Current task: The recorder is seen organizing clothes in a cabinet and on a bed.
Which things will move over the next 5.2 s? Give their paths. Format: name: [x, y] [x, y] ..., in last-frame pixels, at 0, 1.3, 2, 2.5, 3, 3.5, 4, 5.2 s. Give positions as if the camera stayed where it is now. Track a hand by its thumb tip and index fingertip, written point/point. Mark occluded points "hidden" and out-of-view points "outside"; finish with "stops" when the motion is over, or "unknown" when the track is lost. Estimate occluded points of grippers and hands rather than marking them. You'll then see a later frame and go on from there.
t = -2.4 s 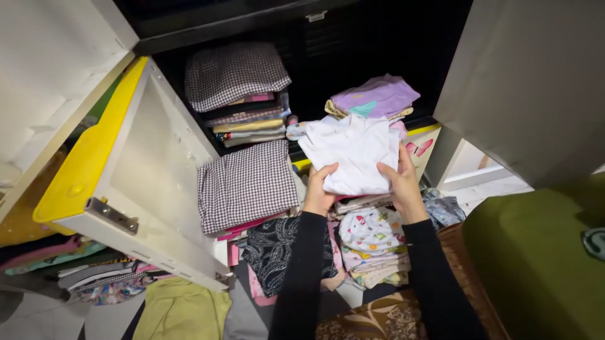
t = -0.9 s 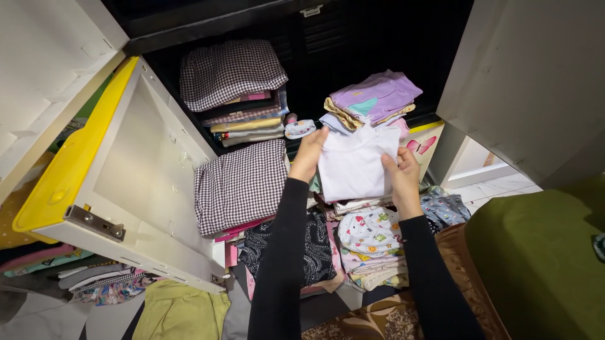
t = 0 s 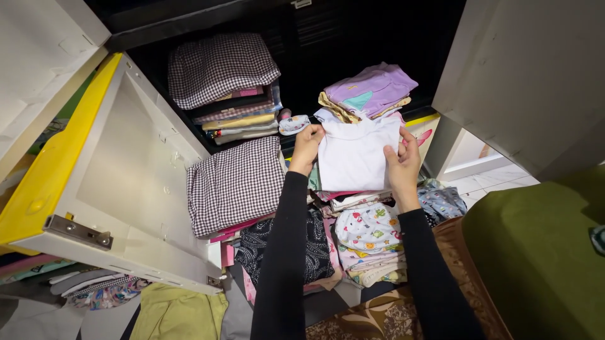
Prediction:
lilac long-sleeved shirt: [371, 90] [377, 83] [413, 68] [391, 143] [389, 137] [356, 147] [338, 148] [335, 143]
left hand: [323, 129]/[327, 130] [353, 107]/[361, 96] [374, 31]/[373, 21] [336, 131]/[327, 117] [369, 150]/[353, 124] [312, 139]/[322, 127] [255, 146]/[266, 131] [247, 145]/[258, 133]
right hand: [386, 148]/[398, 128] [385, 155]/[390, 142] [392, 141]/[407, 125] [436, 141]/[408, 123] [427, 145]/[398, 122] [389, 148]/[377, 135] [407, 147]/[393, 133] [427, 154]/[415, 135]

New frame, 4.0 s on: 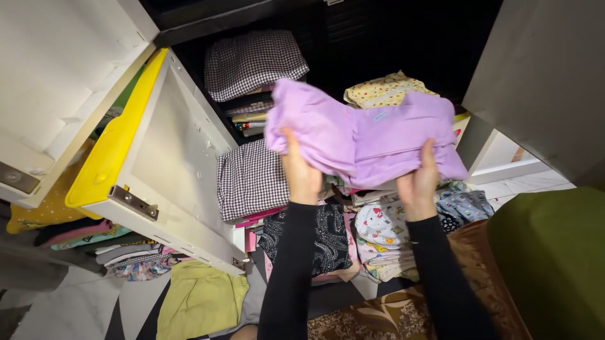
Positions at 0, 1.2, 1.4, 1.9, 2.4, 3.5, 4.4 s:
lilac long-sleeved shirt: [364, 137] [361, 133] [346, 145] [340, 162] [343, 158] [338, 162] [343, 165]
left hand: [283, 132]/[294, 119] [275, 131]/[286, 120] [259, 151]/[254, 140] [261, 179]/[252, 155] [263, 188]/[252, 167] [262, 184]/[263, 181] [264, 178]/[258, 179]
right hand: [434, 140]/[420, 126] [454, 149]/[442, 130] [437, 149]/[424, 133] [437, 145]/[469, 128] [295, 169]/[292, 157] [339, 238]/[338, 238] [301, 168]/[305, 162]

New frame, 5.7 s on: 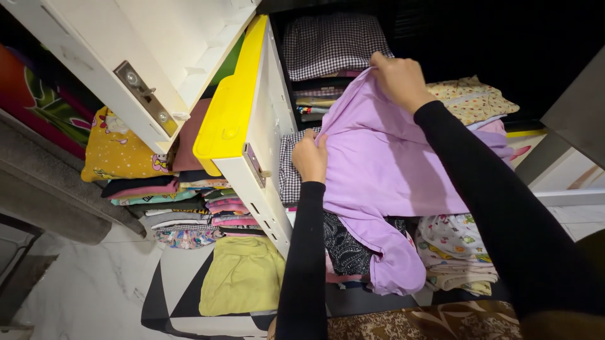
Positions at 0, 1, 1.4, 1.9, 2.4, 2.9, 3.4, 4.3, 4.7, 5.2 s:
lilac long-sleeved shirt: [397, 165] [390, 167] [393, 169] [399, 159] [400, 154] [399, 159] [406, 156] [397, 158] stops
left hand: [327, 135]/[315, 135] [320, 113]/[321, 101] [319, 118]/[322, 109] [319, 112]/[323, 102] [311, 112]/[317, 104] [314, 117]/[318, 112] [311, 118]/[315, 117] [382, 138]/[349, 115] [353, 133]/[318, 123] [327, 185]/[342, 169]
right hand: [370, 70]/[375, 65] [536, 128]/[535, 133] [513, 141]/[501, 160] [508, 127]/[512, 113] [513, 119]/[516, 102] [511, 123]/[510, 117] [526, 74]/[529, 80] [407, 145]/[423, 121] [438, 140]/[451, 125] [497, 181]/[500, 182]

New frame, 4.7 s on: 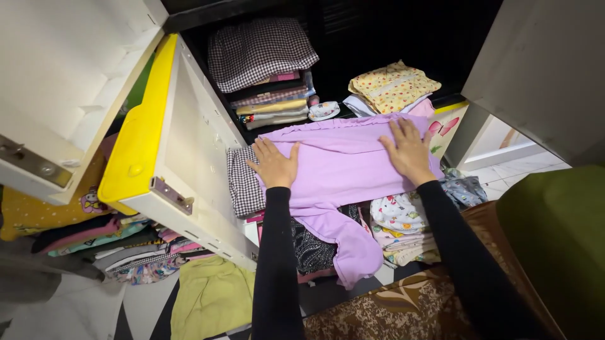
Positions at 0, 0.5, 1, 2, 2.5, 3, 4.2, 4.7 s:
lilac long-sleeved shirt: [344, 162] [346, 165] [345, 167] [347, 172] [355, 166] [353, 155] [355, 147] [357, 149]
left hand: [297, 144]/[262, 137] [275, 203]/[287, 184] [278, 221]/[284, 207] [276, 221]/[277, 210] [287, 168]/[287, 169] [279, 153]/[276, 159] [282, 165]/[273, 161] [276, 163]/[266, 165]
right hand: [378, 139]/[390, 122] [439, 169]/[442, 170] [445, 183]/[443, 170] [455, 171]/[454, 164] [465, 151]/[464, 152] [437, 153]/[444, 156] [417, 78]/[417, 59] [431, 127]/[431, 99]

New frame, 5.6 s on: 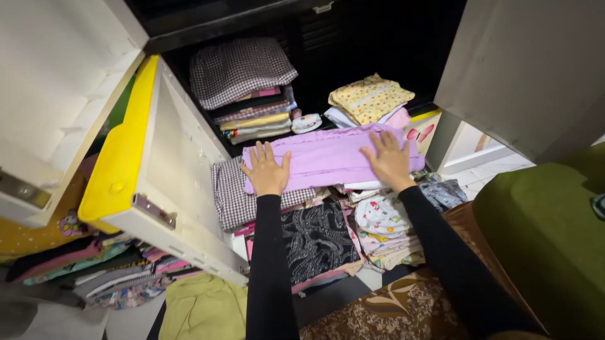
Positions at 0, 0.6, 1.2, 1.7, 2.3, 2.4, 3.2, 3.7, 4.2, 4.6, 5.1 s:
lilac long-sleeved shirt: [331, 159] [335, 156] [332, 158] [314, 165] [313, 168] [311, 167] [311, 167] [290, 144] [276, 151] stops
left hand: [288, 154]/[264, 142] [282, 153]/[259, 139] [393, 154]/[378, 133] [333, 133]/[355, 122] [345, 140]/[354, 137] [344, 145]/[351, 142] [388, 191]/[354, 140] [281, 148]/[293, 134] [246, 163]/[260, 144] [244, 173]/[257, 152] [255, 169]/[262, 155]
right hand: [360, 149]/[372, 131] [428, 134]/[407, 148] [436, 124]/[416, 124] [386, 132]/[360, 123] [357, 151]/[351, 132] [351, 159]/[347, 137] [384, 132]/[376, 133] [327, 149]/[311, 135] [291, 151]/[279, 141] [307, 136]/[301, 145] [296, 132]/[287, 135]

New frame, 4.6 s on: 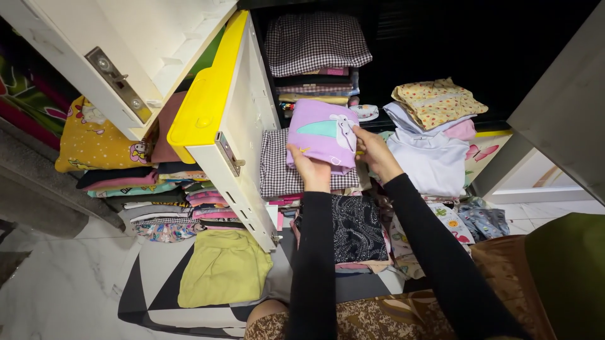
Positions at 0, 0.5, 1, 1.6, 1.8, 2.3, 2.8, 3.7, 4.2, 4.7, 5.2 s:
lilac long-sleeved shirt: [323, 133] [326, 133] [342, 114] [325, 138] [323, 136] [320, 136] [319, 137] [317, 136] [319, 143] [323, 144] [319, 147]
left hand: [287, 146]/[304, 129] [301, 144]/[309, 133] [306, 144]/[302, 136] [294, 147]/[286, 142] [292, 147]/[287, 152] [285, 146]/[284, 154] [280, 120]/[277, 124] [277, 115]/[275, 122] [344, 138]/[299, 111] [339, 142]/[297, 124] [317, 140]/[295, 122]
right hand: [357, 126]/[348, 134] [350, 118]/[340, 120] [364, 99]/[352, 99] [322, 175]/[304, 143] [338, 165]/[355, 127] [346, 149]/[350, 155] [357, 119]/[353, 113] [350, 96]/[343, 100] [334, 111]/[340, 112] [356, 93]/[357, 91] [321, 142]/[327, 123]

